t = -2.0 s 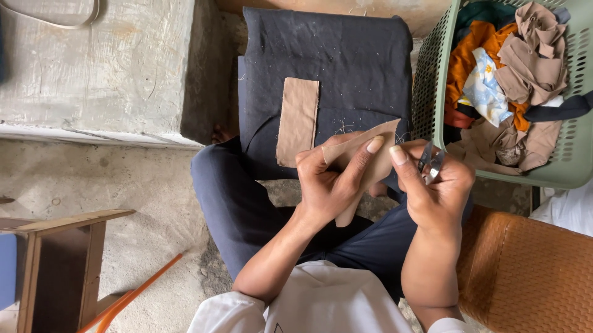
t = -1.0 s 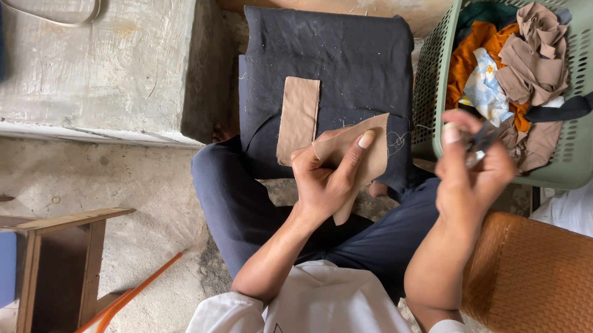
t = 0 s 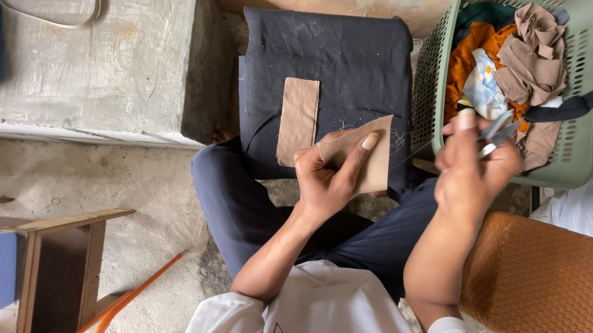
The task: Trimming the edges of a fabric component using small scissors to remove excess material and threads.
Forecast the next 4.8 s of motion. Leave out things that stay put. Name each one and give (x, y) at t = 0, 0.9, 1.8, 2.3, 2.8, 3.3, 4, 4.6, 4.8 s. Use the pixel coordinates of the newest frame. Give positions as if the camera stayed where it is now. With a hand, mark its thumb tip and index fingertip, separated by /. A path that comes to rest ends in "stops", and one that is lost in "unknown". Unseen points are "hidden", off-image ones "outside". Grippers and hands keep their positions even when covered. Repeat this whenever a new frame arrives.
tan fabric piece with frayed edge: (366, 155) (371, 157) (352, 153) (362, 154) (360, 154) (343, 150) (365, 158) (354, 155) (355, 155)
small black thread snips: (495, 136) (438, 155) (544, 126) (445, 149) (443, 151) (564, 135) (429, 150) (549, 122) (561, 124)
left hand: (372, 143)/(367, 139) (379, 141)/(374, 133) (356, 135)/(330, 168) (369, 137)/(358, 160) (362, 141)/(357, 144) (346, 130)/(314, 171) (374, 144)/(366, 149) (359, 138)/(328, 172) (359, 136)/(331, 171)
right hand: (468, 116)/(454, 128) (405, 146)/(403, 148) (532, 103)/(513, 114) (413, 140)/(406, 142) (407, 135)/(404, 146) (556, 106)/(528, 119) (397, 134)/(395, 144) (536, 97)/(512, 110) (549, 97)/(525, 110)

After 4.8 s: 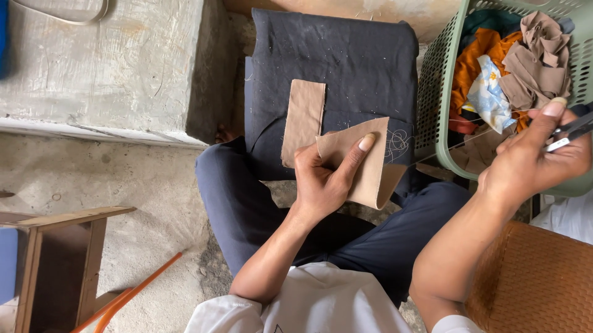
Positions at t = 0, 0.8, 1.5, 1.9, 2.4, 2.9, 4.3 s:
tan fabric piece with frayed edge: (365, 159) (375, 164) (364, 161) (362, 158) (369, 160) (373, 162) (327, 150)
small black thread snips: (569, 132) (436, 155) (557, 130) (579, 149) (470, 138) (442, 150) (550, 133)
left hand: (370, 140)/(340, 174) (383, 150)/(373, 158) (369, 143)/(335, 179) (369, 143)/(338, 176) (376, 141)/(339, 175) (380, 147)/(370, 158) (325, 129)/(321, 155)
right hand: (558, 106)/(532, 117) (399, 140)/(398, 145) (534, 107)/(524, 119) (586, 115)/(554, 123) (434, 129)/(426, 130) (406, 131)/(405, 142) (528, 112)/(516, 122)

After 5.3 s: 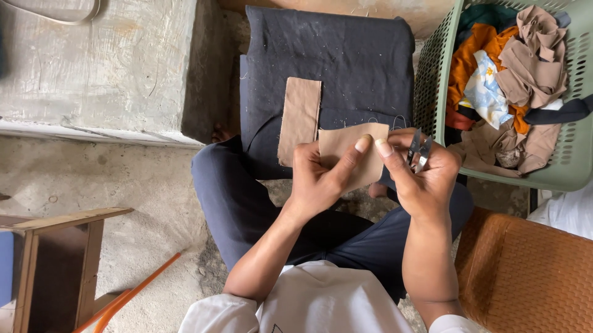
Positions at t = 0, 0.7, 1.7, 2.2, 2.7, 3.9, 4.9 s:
tan fabric piece with frayed edge: (357, 155) (340, 153) (352, 162) (357, 163) (326, 154) (356, 164) (304, 149)
small black thread snips: (419, 153) (504, 131) (419, 150) (430, 150) (537, 125) (432, 147) (532, 126)
left hand: (366, 148)/(351, 174) (343, 134)/(315, 172) (357, 153)/(348, 167) (362, 153)/(361, 160) (327, 132)/(302, 168) (358, 153)/(357, 163) (293, 122)/(298, 146)
right hand: (380, 141)/(383, 143) (474, 111)/(464, 119) (388, 140)/(387, 135) (395, 133)/(392, 147) (511, 103)/(501, 118) (398, 131)/(394, 141) (511, 108)/(492, 124)

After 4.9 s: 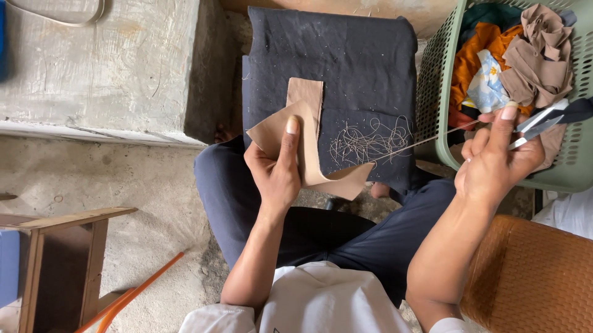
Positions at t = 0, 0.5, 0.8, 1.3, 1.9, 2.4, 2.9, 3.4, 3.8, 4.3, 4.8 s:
tan fabric piece with frayed edge: (304, 150) (307, 150) (279, 140) (325, 150) (357, 166) (354, 163) (327, 135) (351, 146) (345, 141) (350, 147) (357, 149)
small black thread snips: (535, 126) (527, 119) (542, 119) (423, 131) (426, 145) (435, 143) (392, 175) (414, 159) (432, 169) (420, 191) (427, 194)
left hand: (293, 123)/(298, 146) (297, 124)/(298, 144) (273, 119)/(280, 144) (329, 139)/(328, 148) (362, 156)/(350, 175) (359, 151)/(351, 169) (312, 89)/(314, 112) (372, 166)/(367, 154) (388, 185)/(364, 155) (398, 188)/(387, 179) (406, 189)/(398, 182)
right hand: (513, 107)/(494, 124) (503, 100)/(500, 108) (515, 99)/(509, 111) (401, 123)/(406, 108) (388, 134)/(387, 134) (403, 136)/(397, 132) (358, 183)/(364, 181) (373, 158)/(381, 152) (410, 171)/(402, 147) (434, 194)/(413, 190) (444, 195)/(421, 209)

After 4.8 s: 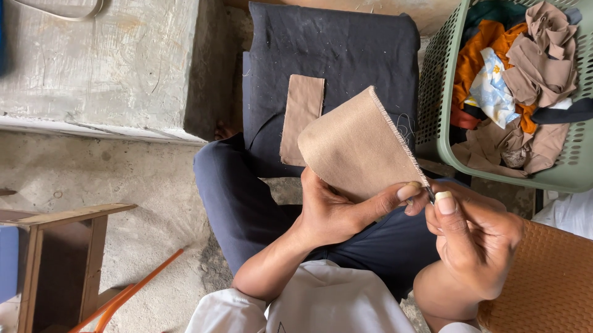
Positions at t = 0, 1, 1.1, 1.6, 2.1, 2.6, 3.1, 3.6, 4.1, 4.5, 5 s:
small black thread snips: (431, 194) (431, 194) (431, 193) (432, 193) (429, 192) (430, 192) (433, 193) (432, 193) (433, 193) (433, 194) (443, 183)
left hand: (410, 190)/(402, 182) (417, 192)/(406, 198) (417, 192)/(408, 196) (419, 191)/(410, 197) (418, 191)/(407, 197) (420, 193)/(411, 200) (417, 191)/(406, 192) (422, 191)/(413, 203) (423, 190)/(414, 204) (422, 191)/(413, 203) (411, 187)/(398, 180)
right hand: (448, 196)/(424, 209) (447, 194)/(434, 225) (448, 193)/(431, 221) (449, 192)/(430, 219) (446, 193)/(422, 213) (446, 191)/(423, 213) (450, 192)/(454, 235) (447, 191)/(433, 221) (450, 191)/(429, 217) (450, 191)/(426, 213) (459, 188)/(451, 162)

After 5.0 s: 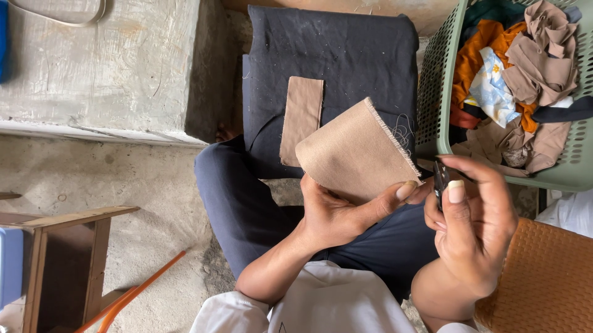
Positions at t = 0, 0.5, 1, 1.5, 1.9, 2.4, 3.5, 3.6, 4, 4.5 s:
tan fabric piece with frayed edge: (357, 153) (355, 153) (357, 154) (359, 153) (360, 153) (359, 154) (369, 157) stops
small black thread snips: (440, 182) (431, 198) (430, 193) (430, 193) (431, 193) (433, 192) stops
left hand: (407, 187)/(394, 179) (404, 188)/(396, 179) (408, 190)/(399, 185) (412, 190)/(405, 194) (415, 190)/(407, 196) (411, 191)/(408, 190) (416, 197)/(402, 192) (416, 196)/(401, 189) (419, 201)/(407, 193) (418, 205)/(408, 179)
right hand: (456, 187)/(448, 161) (449, 198)/(426, 192) (447, 191)/(436, 218) (447, 190)/(428, 209) (447, 191)/(426, 202) (451, 190)/(447, 226) (446, 189)/(454, 231) (448, 189)/(454, 231) (447, 189)/(447, 233) (452, 191)/(454, 232)

